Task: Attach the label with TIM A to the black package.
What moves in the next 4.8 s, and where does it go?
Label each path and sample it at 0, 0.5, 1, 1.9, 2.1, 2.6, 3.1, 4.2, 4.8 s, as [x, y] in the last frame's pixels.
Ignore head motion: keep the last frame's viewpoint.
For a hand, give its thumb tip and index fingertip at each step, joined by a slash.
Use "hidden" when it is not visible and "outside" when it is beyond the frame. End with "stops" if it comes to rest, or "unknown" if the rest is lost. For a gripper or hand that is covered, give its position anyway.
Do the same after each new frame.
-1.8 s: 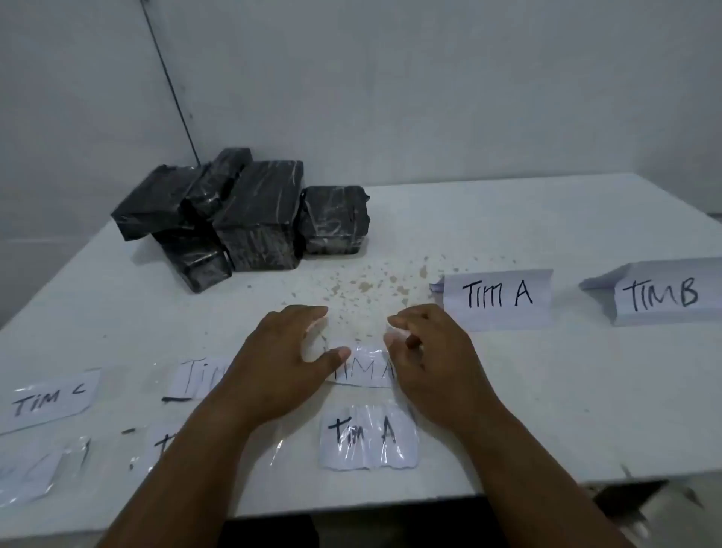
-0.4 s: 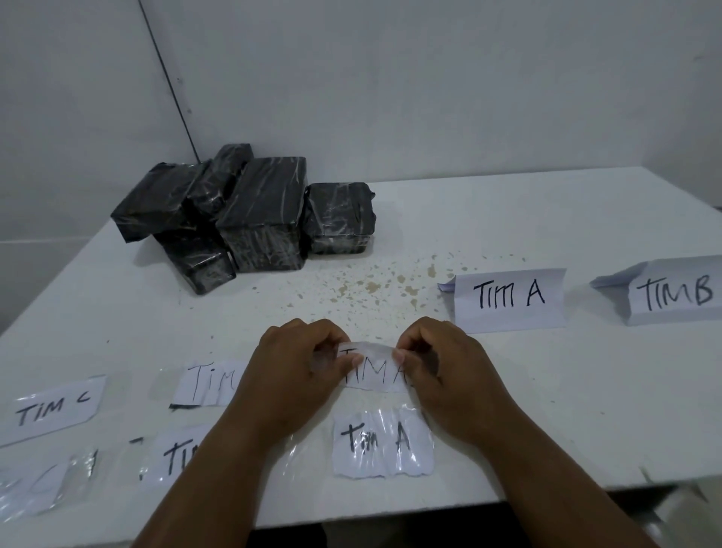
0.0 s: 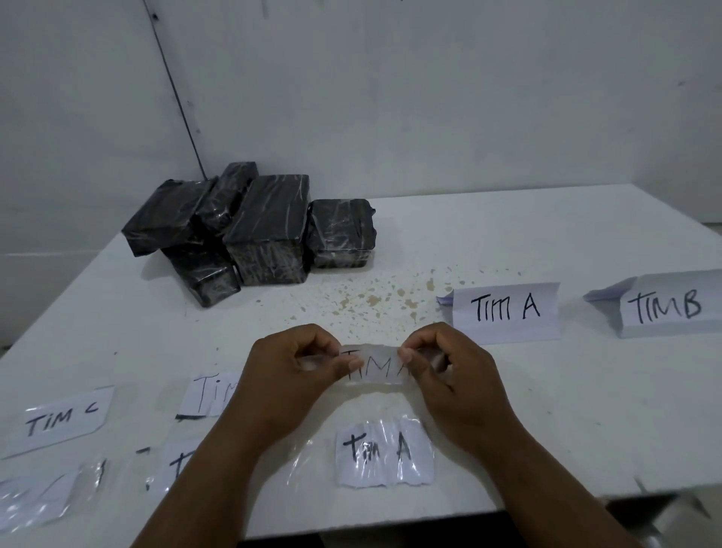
thin-lettered TIM A label: [373, 364] [377, 332] [353, 275] [371, 179] [393, 175] [391, 201] [348, 256] [362, 296] [350, 303]
small rounded black package: [341, 233] [341, 233] [341, 233] [341, 233] [354, 226] [376, 295] [352, 325] stops
left hand: [359, 361]/[339, 364] [330, 336]/[324, 327] [300, 289]/[287, 293] [384, 271]/[343, 234] [381, 264]/[337, 239] [344, 348]/[343, 281] [282, 265]/[288, 264] [293, 302]/[287, 280] [278, 305]/[284, 290]
right hand: [406, 351]/[406, 354] [417, 321]/[421, 315] [396, 259]/[407, 240] [424, 168]/[418, 169] [442, 167]/[440, 163] [443, 192]/[441, 185] [398, 248]/[393, 241] [393, 276]/[405, 256] [390, 289]/[400, 270]

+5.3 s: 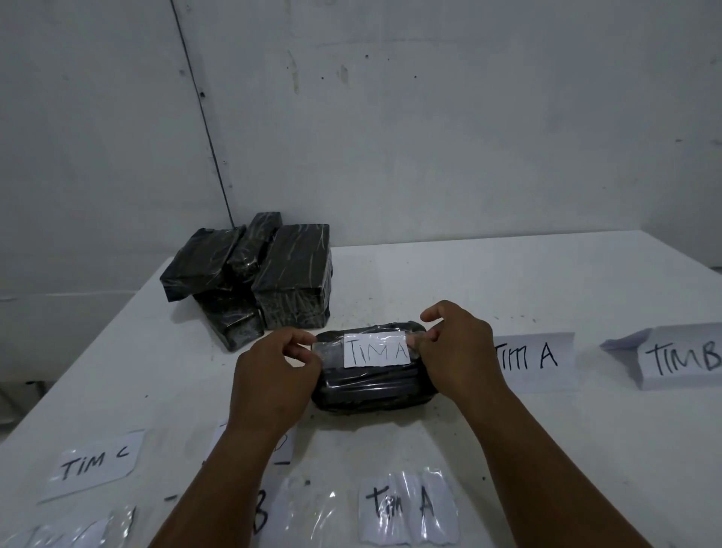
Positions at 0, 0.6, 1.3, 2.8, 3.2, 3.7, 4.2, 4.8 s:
thin-lettered TIM A label: [377, 349] [376, 350] [359, 354] [373, 356] stops
left hand: [315, 354]/[314, 339] [318, 353]/[315, 352] [358, 379]/[360, 329] [355, 405]/[343, 348] [360, 398]/[365, 355] [367, 403]/[369, 350] [379, 398]/[340, 347] [389, 505]/[376, 451]
right hand: [415, 333]/[423, 318] [412, 336]/[423, 321] [359, 371]/[361, 334] [401, 384]/[398, 358] [396, 384]/[389, 348] [397, 382]/[387, 337] [403, 387]/[408, 341] [399, 475]/[401, 430]

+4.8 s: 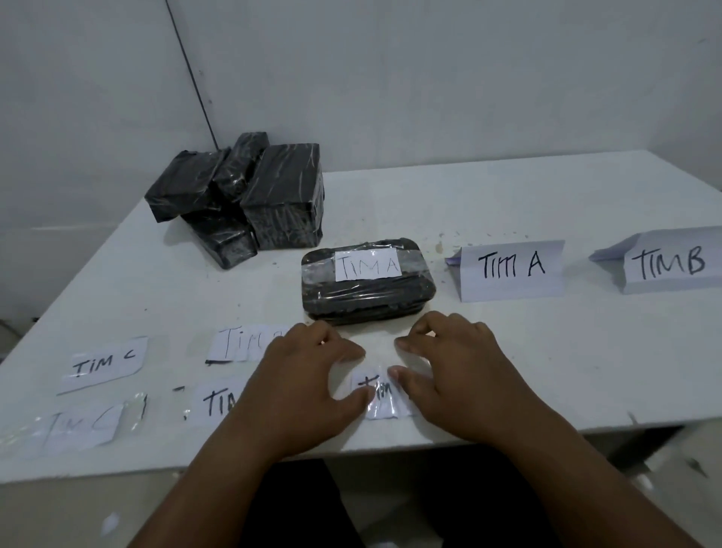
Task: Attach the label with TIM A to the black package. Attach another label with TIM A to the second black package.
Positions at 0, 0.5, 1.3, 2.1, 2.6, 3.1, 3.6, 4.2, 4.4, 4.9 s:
bold wrinkled TIM A label: [384, 394] [383, 393] [400, 367] [315, 211] [265, 176] [263, 189] [269, 165] [339, 86] [346, 95] [351, 35]
large black box package: [283, 195] [283, 195] [283, 195] [283, 195] [283, 195] [283, 195] [283, 195] [289, 190] [290, 190] [297, 135]
left hand: [378, 385]/[367, 345] [375, 383]/[369, 366] [376, 334]/[362, 292] [286, 233]/[256, 203] [242, 188]/[217, 158] [239, 196]/[216, 167] [241, 177]/[222, 180] [326, 195]/[266, 176] [323, 195]/[266, 179] [316, 150]/[257, 103]
right hand: [387, 362]/[390, 329] [393, 371]/[397, 356] [413, 341]/[423, 353] [348, 225]/[348, 215] [291, 182]/[338, 117] [306, 181]/[319, 167] [311, 173]/[318, 181] [372, 98]/[383, 109] [377, 108]/[385, 121] [390, 60]/[400, 78]

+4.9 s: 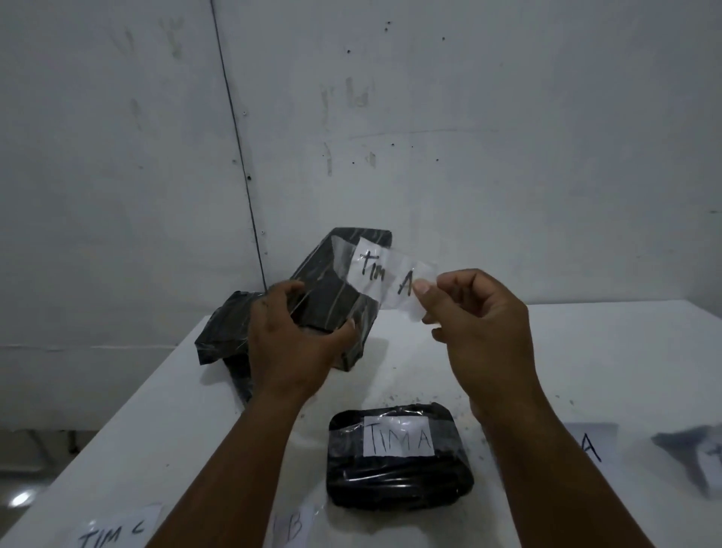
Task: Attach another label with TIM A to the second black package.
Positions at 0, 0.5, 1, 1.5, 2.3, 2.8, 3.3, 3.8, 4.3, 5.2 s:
bold wrinkled TIM A label: [389, 277] [380, 369] [423, 481] [428, 479] [418, 484] [443, 509] [449, 508] [447, 506] [448, 509] [448, 525]
large black box package: [336, 298] [392, 512] outside outside outside stops
left hand: [353, 328]/[305, 286] outside/[305, 430] outside/[359, 516] outside/[347, 454] [320, 480]/[319, 493] [349, 502]/[343, 526] [360, 502]/[352, 528] [358, 499]/[352, 524] [357, 498]/[342, 494] outside/[415, 479]
right hand: [422, 280]/[430, 292] [450, 375]/[463, 390] [477, 492]/[489, 486] [470, 482]/[488, 486] [486, 461]/[491, 452] [506, 463]/[541, 442] [511, 472]/[546, 451] [509, 473]/[544, 456] [510, 478]/[552, 457] outside/[467, 489]

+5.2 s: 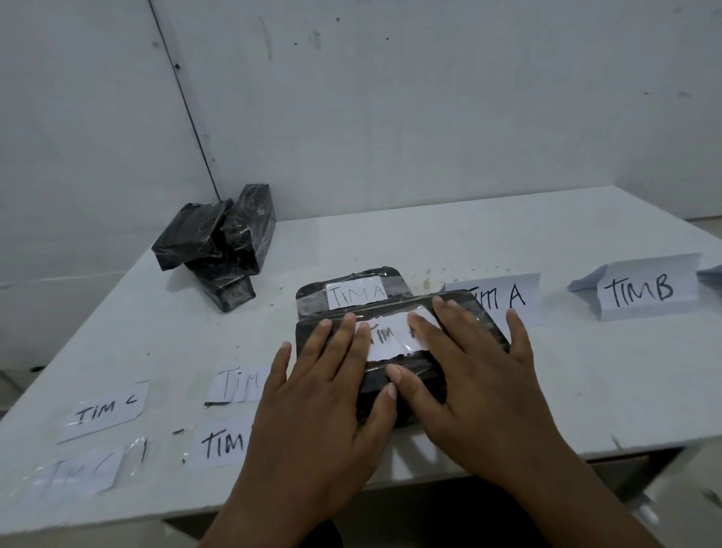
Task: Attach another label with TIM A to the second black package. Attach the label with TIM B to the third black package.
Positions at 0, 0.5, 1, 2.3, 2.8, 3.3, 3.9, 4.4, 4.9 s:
thin-lettered TIM A label: [357, 292] [357, 292] [357, 292] [339, 225] [382, 282] [368, 253] stops
bold TIM B label: [223, 444] [223, 444] [223, 444] [223, 444] [223, 444] [223, 444] [223, 444] [126, 451] [120, 462]
small rounded black package: [353, 293] [353, 293] [353, 293] [331, 243] [378, 308] [363, 275] [373, 275] stops
large black box package: [397, 364] [397, 364] [397, 364] [397, 364] [388, 381] [365, 343] [394, 342] stops
left hand: [392, 383]/[367, 307] [389, 387]/[369, 320] [373, 398]/[290, 319] [306, 237]/[312, 235] [376, 413]/[329, 299] [346, 353]/[298, 247] [195, 404]/[179, 381] [238, 426]/[226, 406] [217, 408]/[211, 420]
right hand: [400, 364]/[413, 319] [397, 364]/[403, 310] [391, 362]/[450, 288] [352, 218]/[366, 223] [400, 401]/[414, 298] [378, 351]/[402, 263] [251, 407]/[247, 382] [230, 445]/[227, 408] [239, 423]/[249, 417]

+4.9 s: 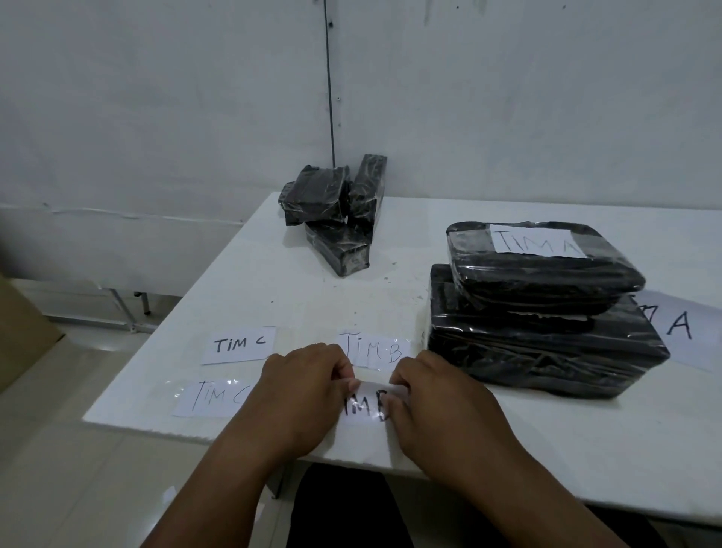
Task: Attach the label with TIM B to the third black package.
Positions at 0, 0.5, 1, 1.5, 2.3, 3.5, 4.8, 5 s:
bold TIM B label: [368, 406] [353, 334] [365, 186] [374, 179] [371, 183] [378, 336] [381, 364] [378, 364]
flat black package: [316, 194] [316, 194] [316, 194] [316, 194] [316, 190] [344, 420] [362, 419] [362, 419]
left hand: [356, 369]/[349, 379] [323, 315]/[308, 299] [292, 211]/[279, 203] [371, 223]/[303, 223] [349, 208]/[293, 191] [245, 483]/[256, 369] [292, 367]/[294, 355] [289, 365]/[291, 358]
right hand: [382, 389]/[388, 385] [389, 315]/[409, 337] [392, 156]/[411, 174] [399, 163]/[404, 170] [395, 165]/[400, 171] [423, 348]/[431, 360] [415, 360]/[414, 364] [420, 364]/[422, 360]

